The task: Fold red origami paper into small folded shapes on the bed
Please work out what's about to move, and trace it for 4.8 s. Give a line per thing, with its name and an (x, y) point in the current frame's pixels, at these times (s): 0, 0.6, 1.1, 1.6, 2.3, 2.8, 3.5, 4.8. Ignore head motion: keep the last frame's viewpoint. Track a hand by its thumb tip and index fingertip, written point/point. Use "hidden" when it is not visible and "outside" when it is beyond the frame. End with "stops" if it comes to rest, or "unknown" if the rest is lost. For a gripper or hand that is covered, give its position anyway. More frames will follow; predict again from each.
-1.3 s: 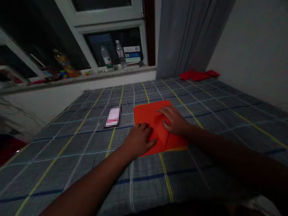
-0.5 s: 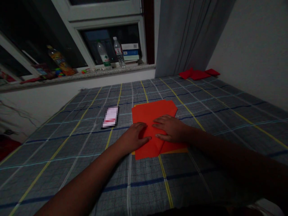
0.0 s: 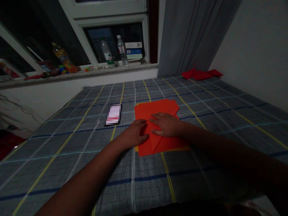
red origami paper: (158, 125) (157, 126) (157, 121) (163, 124) (153, 128) (163, 129) (157, 124) (157, 124)
right hand: (152, 132)/(150, 120) (152, 134)/(150, 120) (160, 125)/(159, 103) (168, 110)/(164, 97) (159, 128)/(153, 123) (161, 127)/(156, 122) (161, 134)/(157, 124) (160, 134)/(156, 122)

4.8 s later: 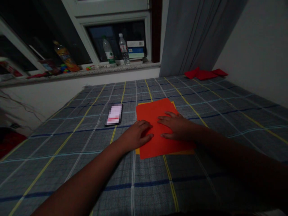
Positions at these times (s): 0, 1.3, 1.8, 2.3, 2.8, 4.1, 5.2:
left hand: (152, 136)/(154, 128) (150, 141)/(153, 130) (146, 139)/(153, 132) (147, 134)/(153, 132) (148, 136)/(153, 133) (148, 138)/(152, 134) (149, 131)/(152, 125)
right hand: (163, 136)/(158, 123) (158, 131)/(155, 118) (159, 133)/(155, 120) stops

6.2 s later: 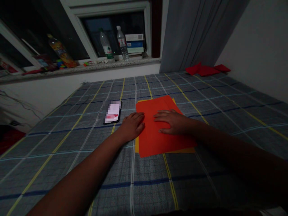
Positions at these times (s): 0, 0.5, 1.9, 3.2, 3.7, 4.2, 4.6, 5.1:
left hand: (144, 124)/(145, 116) (140, 122)/(145, 116) (151, 125)/(147, 117) (149, 126)/(153, 119) (149, 126)/(153, 119) (153, 128)/(153, 119) stops
right hand: (160, 132)/(153, 122) (161, 131)/(154, 121) (166, 125)/(163, 119) (167, 120)/(164, 115) (168, 120)/(164, 116) (170, 118)/(169, 121) (170, 109)/(165, 109) (171, 111)/(165, 107)

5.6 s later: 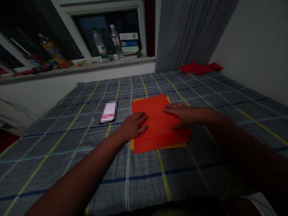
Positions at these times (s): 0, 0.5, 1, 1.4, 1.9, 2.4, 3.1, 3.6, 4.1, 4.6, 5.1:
red origami paper: (159, 120) (158, 120) (158, 120) (158, 120) (158, 120) (157, 121) (155, 119) (154, 119) (153, 116) (152, 115) (151, 112)
left hand: (147, 126)/(149, 117) (147, 126)/(149, 117) (147, 125)/(148, 117) (147, 126)/(148, 117) (147, 126)/(149, 117) (151, 129)/(157, 124) (154, 133)/(158, 129) (152, 139)/(158, 132) (147, 135)/(153, 129) (146, 128)/(147, 128) (148, 124)/(148, 123)
right hand: (174, 127)/(163, 110) (173, 131)/(161, 116) (172, 122)/(160, 115) (167, 118)/(162, 114) (173, 133)/(163, 118) (165, 126)/(165, 122) (169, 124)/(162, 127) (181, 108)/(179, 109) (159, 128)/(156, 124) (157, 124)/(156, 122) (155, 123)/(156, 122)

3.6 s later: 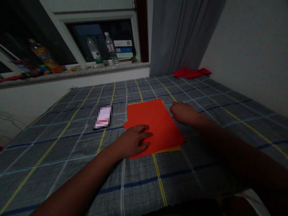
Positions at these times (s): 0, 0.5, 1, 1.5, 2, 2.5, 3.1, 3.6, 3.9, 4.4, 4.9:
red origami paper: (150, 123) (148, 120) (147, 119) (146, 117) (146, 115) (145, 115) (145, 116) (144, 115) (144, 112) (145, 115) (144, 116)
left hand: (148, 144)/(153, 136) (142, 140)/(148, 133) (141, 132)/(143, 133) (144, 129)/(144, 127) (146, 131)/(145, 130) (134, 125)/(133, 124) (146, 130)/(144, 129) (140, 127)/(138, 126) (131, 124)/(130, 123) (147, 131)/(145, 129) (143, 128)/(141, 128)
right hand: (175, 111)/(173, 113) (155, 132)/(152, 128) (152, 128)/(151, 126) (150, 127)/(151, 126) (149, 128)/(151, 129) (154, 122)/(153, 122) (149, 128)/(152, 129) (154, 123)/(151, 123) (160, 114)/(159, 115) (149, 128)/(151, 129) (150, 126)/(150, 127)

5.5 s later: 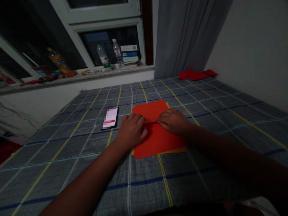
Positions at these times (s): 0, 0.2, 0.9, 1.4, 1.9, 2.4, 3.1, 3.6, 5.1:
red origami paper: (150, 115) (151, 116) (151, 114) (151, 114) (154, 120) (159, 127) (155, 127) (156, 127) (154, 126)
left hand: (144, 127)/(144, 123) (151, 130)/(150, 130) (144, 127)/(143, 128) (142, 126)/(145, 122) (150, 136)/(155, 130) (151, 141)/(158, 139) (145, 133)/(151, 130) (143, 132)/(150, 130) (145, 129)/(148, 125)
right hand: (160, 122)/(159, 122) (156, 127)/(156, 127) (168, 114)/(168, 115) (167, 118)/(160, 113) (167, 124)/(164, 126) (159, 123)/(157, 119) (157, 134)/(155, 128) (155, 136)/(153, 127) (157, 132)/(152, 128)

